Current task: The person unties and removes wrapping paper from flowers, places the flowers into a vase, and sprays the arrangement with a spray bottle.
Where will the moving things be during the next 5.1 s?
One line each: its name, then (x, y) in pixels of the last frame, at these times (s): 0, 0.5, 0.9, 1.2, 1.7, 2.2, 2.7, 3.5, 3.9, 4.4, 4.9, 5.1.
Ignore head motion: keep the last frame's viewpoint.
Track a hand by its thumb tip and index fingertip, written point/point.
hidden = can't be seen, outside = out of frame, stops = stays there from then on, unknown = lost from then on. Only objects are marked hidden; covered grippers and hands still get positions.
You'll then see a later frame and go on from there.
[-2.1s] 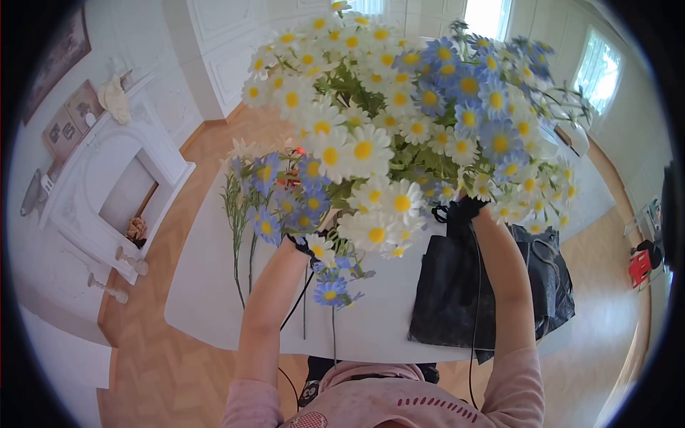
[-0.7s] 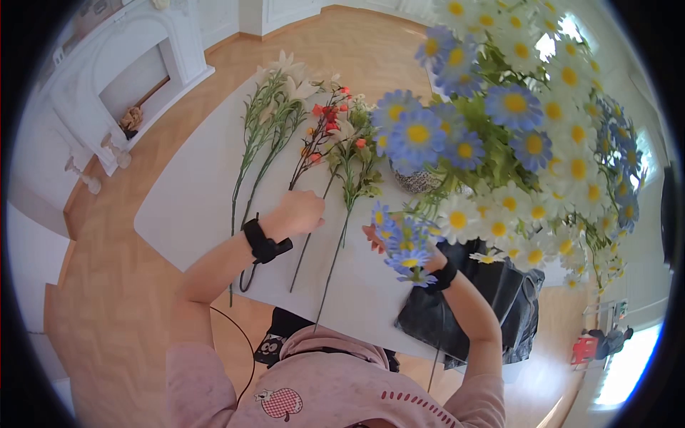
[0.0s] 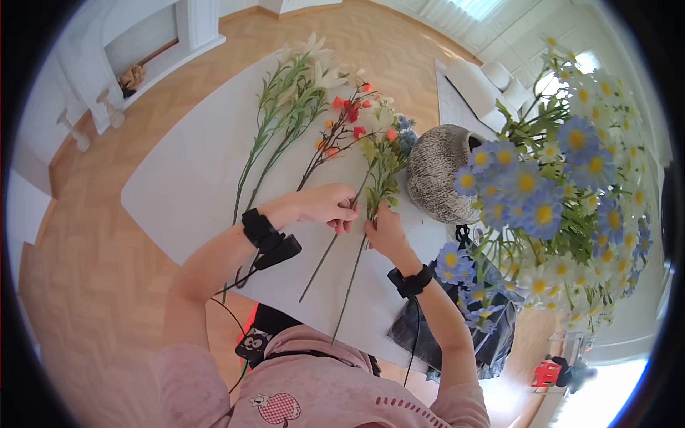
white daisy stem: (362, 187) (317, 173) (326, 214) (260, 231) hidden hidden hidden hidden hidden hidden hidden hidden
left hand: (354, 216)/(352, 216) (280, 227)/(284, 228) (278, 287)/(276, 289) (159, 350)/(158, 347) (290, 60)/(285, 54) unknown
right hand: (369, 219)/(377, 210) (395, 202)/(387, 203) (388, 172)/(381, 171) (378, 192)/(377, 188) (389, 233)/(399, 215) (374, 236)/(378, 219) (380, 247)/(382, 232) (375, 253)/(375, 238) (371, 258)/(374, 246) (473, 249)/(476, 256) (487, 226)/(485, 231) (489, 219)/(488, 225)

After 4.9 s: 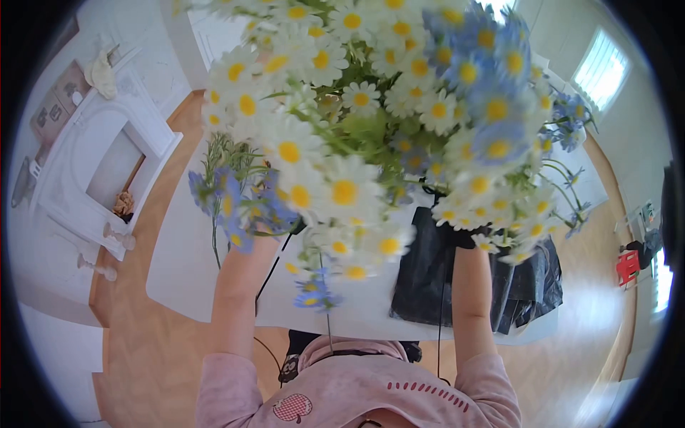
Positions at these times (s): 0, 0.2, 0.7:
right hand: (419, 166)/(428, 172) (404, 160)/(417, 165) (375, 174)/(388, 174)

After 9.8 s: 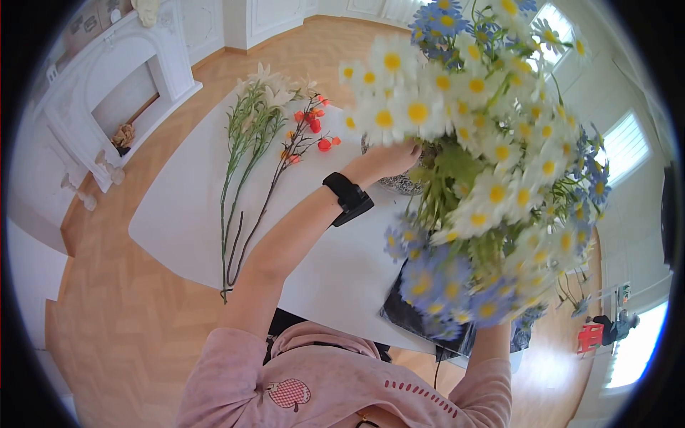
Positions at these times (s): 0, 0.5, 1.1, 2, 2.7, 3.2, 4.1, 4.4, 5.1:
bouquet of white and blue daisies: (487, 166) (462, 167) (433, 173) (429, 166) (405, 173) (400, 159) (382, 173) (373, 170) hidden
right hand: (447, 225)/(445, 213) (481, 231)/(482, 217) (490, 235)/(492, 222) (488, 262)/(486, 245) (480, 279)/(481, 267) (456, 191)/(454, 179) (471, 223)/(470, 215) (466, 241)/(466, 234) (471, 229)/(473, 226)

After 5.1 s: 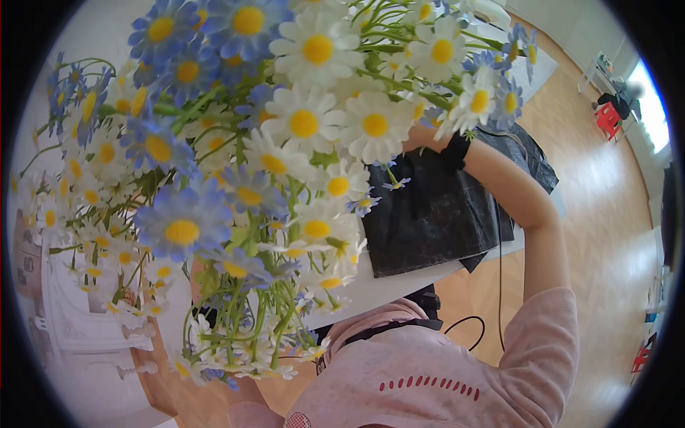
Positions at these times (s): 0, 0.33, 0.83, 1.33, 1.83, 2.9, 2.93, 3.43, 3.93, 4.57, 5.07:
cream lily stem: hidden hidden outside (282, 47) (259, 33) hidden hidden (150, 12) outside outside (253, 54)
right hand: (394, 129)/(395, 124) (459, 65)/(460, 60) outside (253, 6)/(250, 4) (263, 45)/(262, 40) unknown

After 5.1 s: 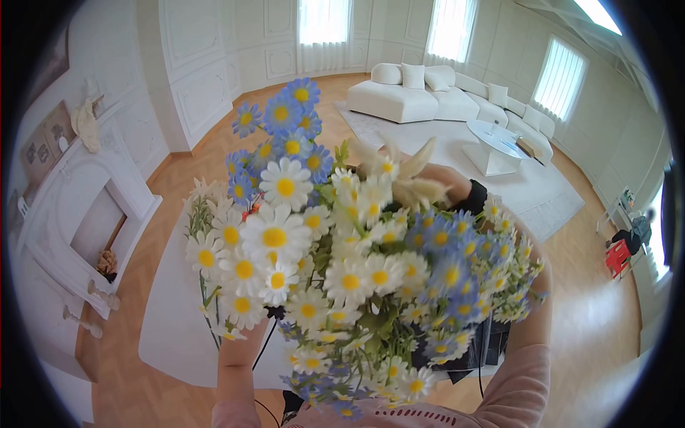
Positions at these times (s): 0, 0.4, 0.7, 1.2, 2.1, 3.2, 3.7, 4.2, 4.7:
cream lily stem: (391, 182) (394, 184) (415, 188) (410, 154) (410, 136) (377, 173) (376, 188) (384, 193) (382, 191)
right hand: (373, 175)/(365, 162) (344, 131)/(336, 118) (329, 95)/(320, 86) (387, 169)/(379, 154) (407, 137)/(401, 144) (382, 170)/(381, 167) (379, 202)/(375, 180) (406, 223)/(403, 198) (387, 203)/(380, 180)

